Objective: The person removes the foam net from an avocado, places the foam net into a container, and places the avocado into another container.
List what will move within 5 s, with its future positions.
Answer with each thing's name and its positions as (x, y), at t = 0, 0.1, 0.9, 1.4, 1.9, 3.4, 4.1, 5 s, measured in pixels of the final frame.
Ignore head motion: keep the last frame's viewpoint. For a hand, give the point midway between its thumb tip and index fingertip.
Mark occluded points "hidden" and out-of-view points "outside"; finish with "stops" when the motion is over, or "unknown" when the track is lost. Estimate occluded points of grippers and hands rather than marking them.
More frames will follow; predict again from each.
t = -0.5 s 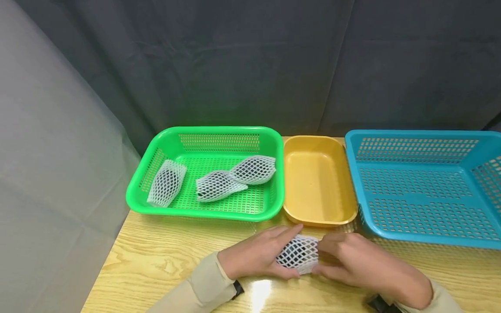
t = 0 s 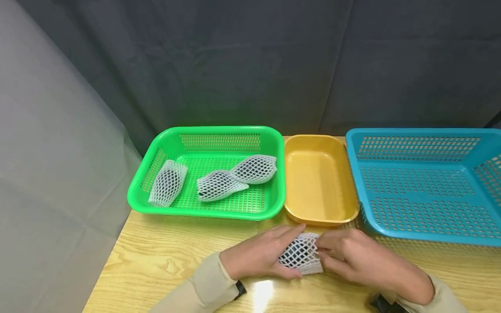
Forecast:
right hand: (324, 256) (322, 254) (310, 250) (314, 248) (312, 245) (305, 248) stops

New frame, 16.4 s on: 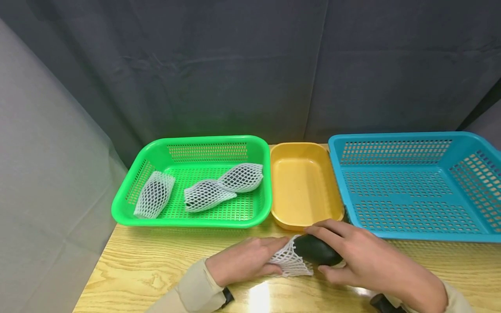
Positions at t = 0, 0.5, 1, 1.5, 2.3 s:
dark green avocado: (318, 250) (320, 248) (322, 245) (326, 242) (337, 231)
right hand: (316, 248) (321, 245) (325, 243) (328, 239) (339, 227)

